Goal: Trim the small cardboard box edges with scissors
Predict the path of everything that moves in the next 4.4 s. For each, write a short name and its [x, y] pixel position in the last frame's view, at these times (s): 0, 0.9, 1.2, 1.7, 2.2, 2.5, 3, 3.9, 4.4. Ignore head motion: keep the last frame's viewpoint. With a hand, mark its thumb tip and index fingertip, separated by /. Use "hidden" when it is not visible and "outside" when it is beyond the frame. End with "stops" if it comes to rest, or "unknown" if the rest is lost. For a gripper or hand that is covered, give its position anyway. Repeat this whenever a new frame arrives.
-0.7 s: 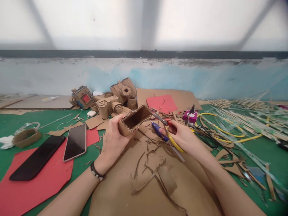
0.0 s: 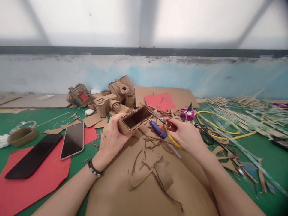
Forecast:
small open cardboard box: [135, 120] [137, 122] [137, 122] [138, 122] [138, 123] [139, 124] [130, 120] [133, 125] [133, 128]
left hand: [133, 129]/[125, 114] [132, 130]/[127, 117] [132, 130]/[128, 116] [134, 130]/[130, 117] [132, 129]/[130, 117] [132, 130]/[133, 119] [131, 128]/[121, 113] [132, 135]/[126, 116] [132, 138]/[127, 120]
right hand: [161, 126]/[166, 128] [163, 125]/[169, 127] [164, 126]/[170, 128] [164, 125]/[173, 128] [164, 126]/[171, 128] [164, 126]/[172, 127] [164, 127]/[171, 127] [161, 128]/[169, 128] [161, 130]/[170, 129]

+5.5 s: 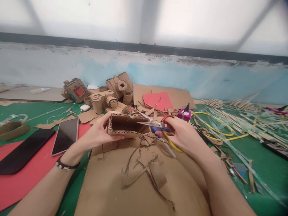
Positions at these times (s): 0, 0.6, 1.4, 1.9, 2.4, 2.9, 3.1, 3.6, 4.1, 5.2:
small open cardboard box: [128, 125] [124, 129] [124, 130] [123, 130] [125, 130] [123, 127] [125, 125] [129, 121] [131, 127] [126, 116]
scissors with red and yellow handles: [162, 126] [160, 128] [154, 127] [151, 124] [149, 122] [158, 117] [153, 123] [152, 130] stops
left hand: [126, 137]/[122, 118] [121, 138]/[120, 120] [121, 140]/[122, 120] [119, 139]/[123, 119] [122, 139]/[124, 118] [122, 128]/[119, 112] [122, 124]/[119, 112] [124, 130]/[121, 113] [123, 131]/[133, 122] [123, 124]/[117, 109]
right hand: [156, 128]/[164, 129] [156, 129]/[166, 130] [149, 129]/[160, 128] [148, 126]/[161, 128] [152, 125]/[159, 126] [162, 122]/[163, 122] [153, 123]/[157, 125] [145, 112]/[147, 116] [149, 119]/[152, 125] [152, 113]/[155, 126]

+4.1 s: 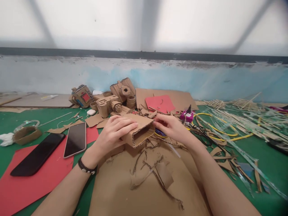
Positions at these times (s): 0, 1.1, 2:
small open cardboard box: [137, 129] [132, 119] [135, 121]
left hand: [129, 133]/[139, 125] [129, 127]/[123, 113] [128, 126]/[133, 117]
right hand: [153, 122]/[157, 127] [156, 116]/[159, 128] [148, 119]/[153, 127]

